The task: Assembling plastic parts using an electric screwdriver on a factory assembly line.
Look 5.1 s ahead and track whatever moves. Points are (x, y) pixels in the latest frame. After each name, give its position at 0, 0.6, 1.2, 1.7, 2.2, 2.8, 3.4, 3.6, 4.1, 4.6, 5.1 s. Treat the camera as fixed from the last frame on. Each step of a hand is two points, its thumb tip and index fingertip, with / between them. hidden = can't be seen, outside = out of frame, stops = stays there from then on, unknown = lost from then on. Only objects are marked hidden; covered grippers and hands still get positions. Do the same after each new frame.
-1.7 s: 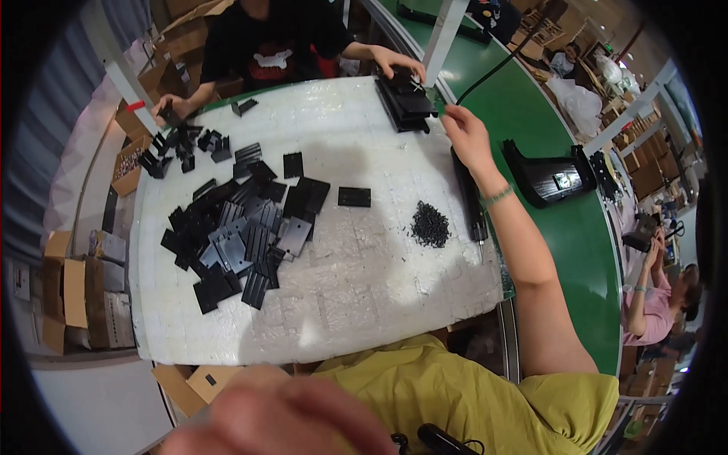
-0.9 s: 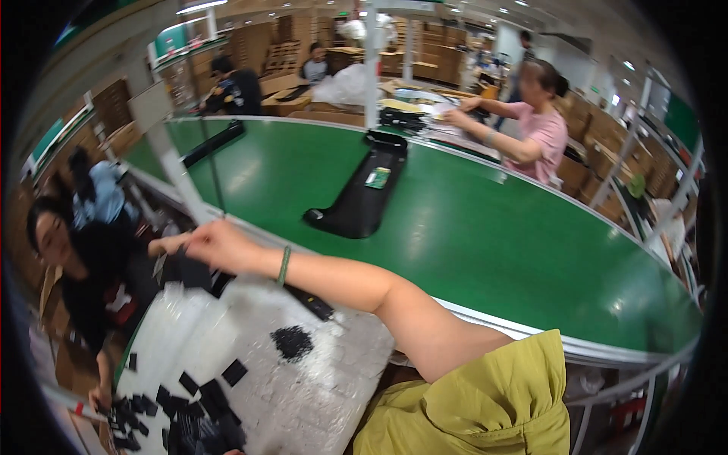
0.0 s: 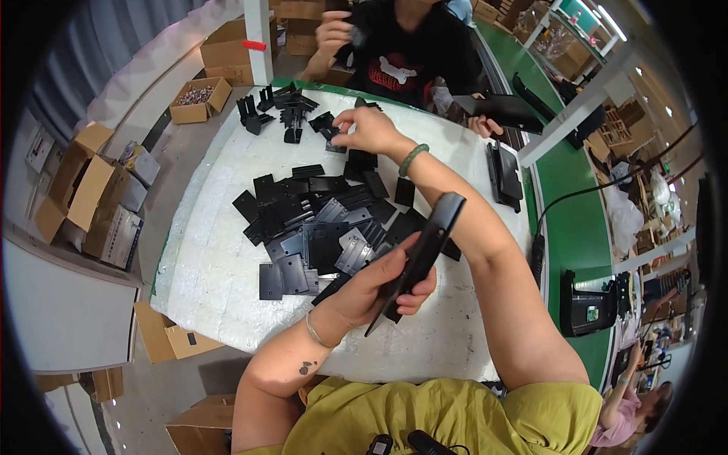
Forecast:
black plastic housing panel: (419, 259) (415, 228) (453, 274) (472, 298) (461, 314) (496, 305) (503, 316) (511, 312) (509, 324) (496, 287) (492, 290)
black slotted plastic bracket: (336, 139) (474, 269) (458, 276) (479, 303) (485, 315) (517, 331) (526, 353) (531, 351) (527, 357) (505, 299) (504, 297)
left hand: (398, 251)/(442, 238) (397, 230)/(387, 191) (434, 279)/(432, 231) (440, 293)/(455, 240) (440, 319)/(470, 256) (496, 307)/(493, 243) (471, 335)/(501, 277) (487, 323)/(507, 260) (488, 343)/(519, 248) (499, 303)/(481, 240) (451, 318)/(479, 313)
right hand: (340, 138)/(340, 125) (510, 245)/(486, 238) (484, 268)/(467, 265) (516, 303)/(496, 297) (523, 307)/(504, 297) (545, 341)/(538, 326) (562, 352)/(545, 340) (563, 351)/(551, 341) (554, 352)/(547, 344) (521, 314)/(541, 285) (518, 304)/(528, 287)

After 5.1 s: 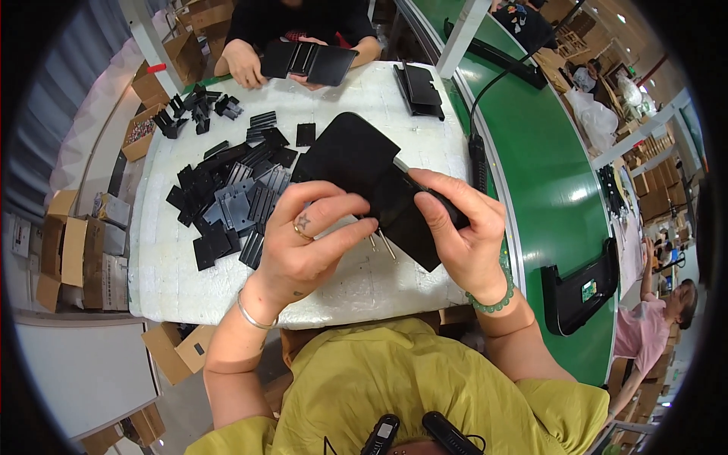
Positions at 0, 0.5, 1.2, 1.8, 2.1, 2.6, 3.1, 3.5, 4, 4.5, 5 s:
black plastic housing panel: (373, 188) (380, 175) (379, 179) (377, 188) (368, 195) (368, 193) (364, 199) (379, 231) (350, 272) (341, 271) (349, 276)
black slotted plastic bracket: (394, 191) (398, 183) (394, 188) (391, 192) (380, 199) (380, 188) (376, 194) (382, 229) (372, 248) (363, 268) (363, 268)
black electric screwdriver: (478, 165) (478, 165) (478, 165) (478, 165) (478, 165) (478, 165) (478, 165) (478, 165) (478, 179) (514, 194) (521, 202)
left hand: (345, 233)/(367, 217) (377, 192)/(375, 185) (374, 200)/(389, 183) (361, 234)/(383, 216) (365, 226)/(359, 208) (369, 212)/(375, 204) (362, 221)/(382, 209) (376, 273)/(379, 216) (388, 288)/(397, 233) (457, 298)/(457, 246) (363, 312)/(364, 252)
right hand: (418, 196)/(419, 171) (413, 198)/(418, 173) (411, 204)/(415, 178) (408, 194)/(411, 170) (391, 220)/(394, 180) (394, 222)/(396, 181) (394, 229)/(395, 188) (400, 240)/(393, 207) (466, 180)/(491, 167) (507, 195)/(510, 179) (509, 191)/(509, 158)

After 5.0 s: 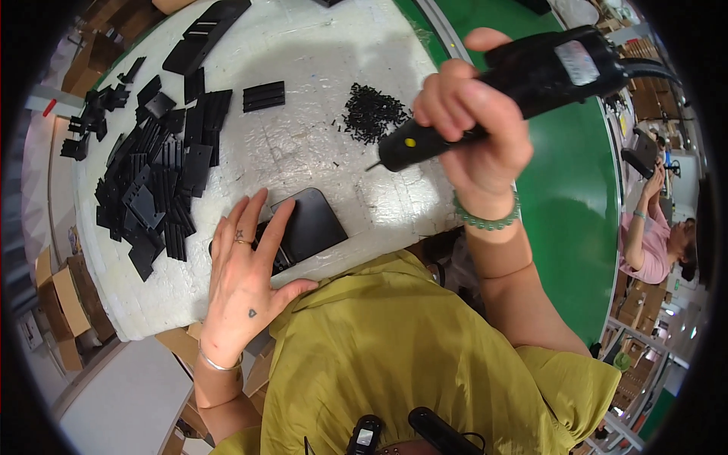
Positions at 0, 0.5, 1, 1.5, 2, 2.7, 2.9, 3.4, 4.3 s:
black plastic housing panel: (280, 239) (291, 234) (291, 234) (291, 234) (291, 234) (291, 234) (291, 234) (293, 237) (304, 231)
black electric screwdriver: (500, 100) (500, 115) (534, 228) (546, 175) (515, 175) (515, 181) (503, 188) (359, 217) (320, 226)
small black ribbed cover plate: (264, 97) (264, 97) (264, 97) (260, 92) (241, 197) (283, 243) (280, 243) (289, 232) (296, 227)
left hand: (309, 278)/(286, 206) (330, 211)/(321, 172) (341, 211)/(335, 195) (258, 111)/(270, 80) (243, 193)/(245, 168) (283, 236)/(295, 205) (274, 229)/(274, 184) (301, 229)/(284, 206) (303, 230)/(292, 207)
right hand: (476, 83)/(466, 29) (471, 115)/(468, 23) (532, 316)/(633, 196) (555, 196)/(611, 64) (526, 190)/(554, 63) (521, 209)/(539, 98) (494, 230)/(508, 104) (250, 260)/(204, 171) (233, 260)/(213, 200)

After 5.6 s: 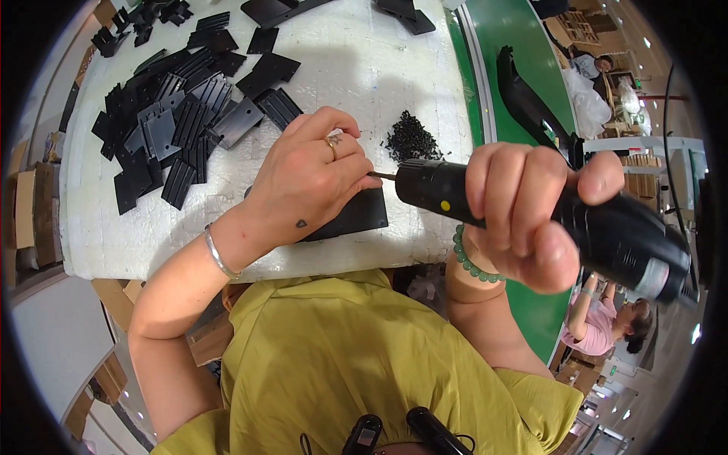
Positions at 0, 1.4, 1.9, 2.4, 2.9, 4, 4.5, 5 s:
black plastic housing panel: (336, 214) (322, 208) (327, 206) (306, 123) (257, 208) (78, 228) stops
black electric screwdriver: (546, 218) (404, 307) (403, 300) (517, 196) (371, 184) (508, 129) (564, 182) (501, 126)
small black ribbed cover plate: hidden (318, 209) (323, 204) (289, 151) hidden hidden hidden hidden
black plastic housing panel: hidden hidden hidden (298, 3) (298, 3) (298, 3) (319, 7) (322, 12)
left hand: (366, 185)/(361, 172) (325, 214)/(311, 180) (328, 212)/(313, 181) (285, 146)/(283, 111) (122, 165)/(177, 154) (202, 107)/(198, 76) (305, 34)/outside (306, 39)/outside
right hand: (551, 240)/(601, 181) (340, 307)/(386, 261) (332, 295)/(361, 272) (469, 200)/(514, 115) (339, 271)/(359, 219) (486, 104)/(500, 89) (582, 172)/(595, 136) (473, 102)/(488, 83)

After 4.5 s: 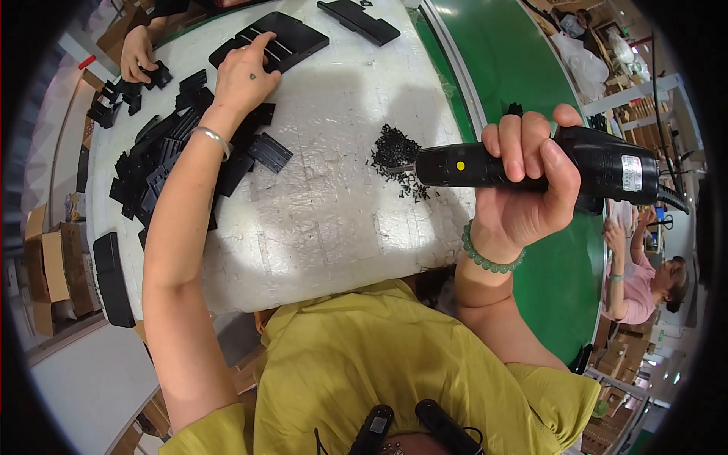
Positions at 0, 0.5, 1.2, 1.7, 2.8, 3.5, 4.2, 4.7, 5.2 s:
black electric screwdriver: (535, 165) (465, 122) (512, 152) (522, 237) (489, 224) (486, 228) (373, 262) (319, 269) (319, 265)
black plastic housing panel: (282, 47) (283, 53) (314, 244) (316, 244) (316, 244) (316, 244) (314, 246) (316, 248) (320, 246)
small black ribbed cover plate: (270, 151) (270, 151) (270, 151) (270, 151) (280, 230) (308, 247) (308, 245) (311, 245) (315, 243)
left hand: (278, 74)/(269, 35) (277, 81)/(257, 43) (329, 225)/(334, 180) (362, 209)/(362, 199) (278, 217)/(289, 199) (304, 231)/(312, 216) (317, 245)/(306, 219) (324, 240)/(311, 219) (324, 240)/(315, 220)
right hand: (552, 150)/(560, 104) (430, 107)/(441, 82) (516, 137)/(522, 87) (538, 261)/(578, 204) (517, 220)/(539, 144) (523, 236)/(537, 182) (376, 267)/(371, 190) (298, 269)/(293, 219) (283, 268)/(292, 225)

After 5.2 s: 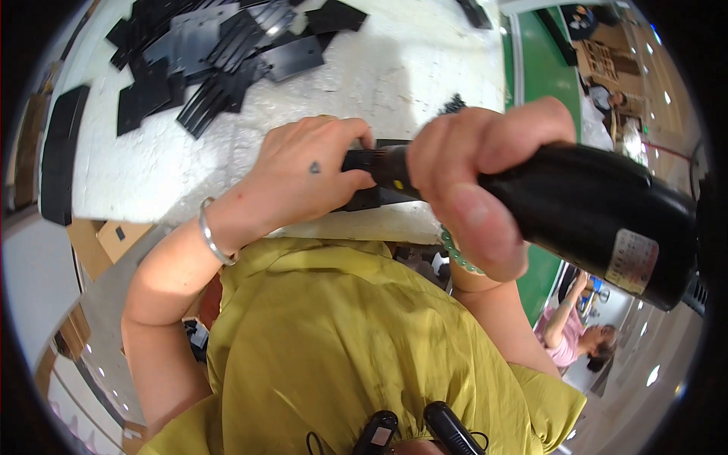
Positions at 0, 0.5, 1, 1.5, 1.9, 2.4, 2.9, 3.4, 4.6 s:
black electric screwdriver: (540, 205) (584, 160) (591, 191) (612, 256) (608, 263) (550, 263) (518, 283) (504, 280) (584, 251)
black plastic housing panel: (366, 179) (379, 168) (398, 167) (380, 164) (380, 164) (384, 169) (373, 169) (376, 168) (393, 99)
small black ribbed cover plate: (359, 173) (382, 169) hidden hidden hidden (381, 170) (369, 169) (372, 169) (367, 124)
left hand: (365, 174)/(359, 148) (369, 171)/(373, 121) (427, 162)/(439, 135) (479, 168)/(480, 162) (463, 181)/(477, 166) (375, 162)/(379, 102) (376, 173)/(355, 139) (377, 174)/(360, 136) (385, 125)/(360, 73)
right hand: (445, 188)/(500, 143) (578, 135)/(589, 131) (592, 172)/(605, 163) (624, 279)/(654, 253) (627, 308)/(656, 274) (528, 297)/(581, 253) (467, 295)/(523, 268) (444, 308)/(507, 265) (581, 257)/(614, 173)

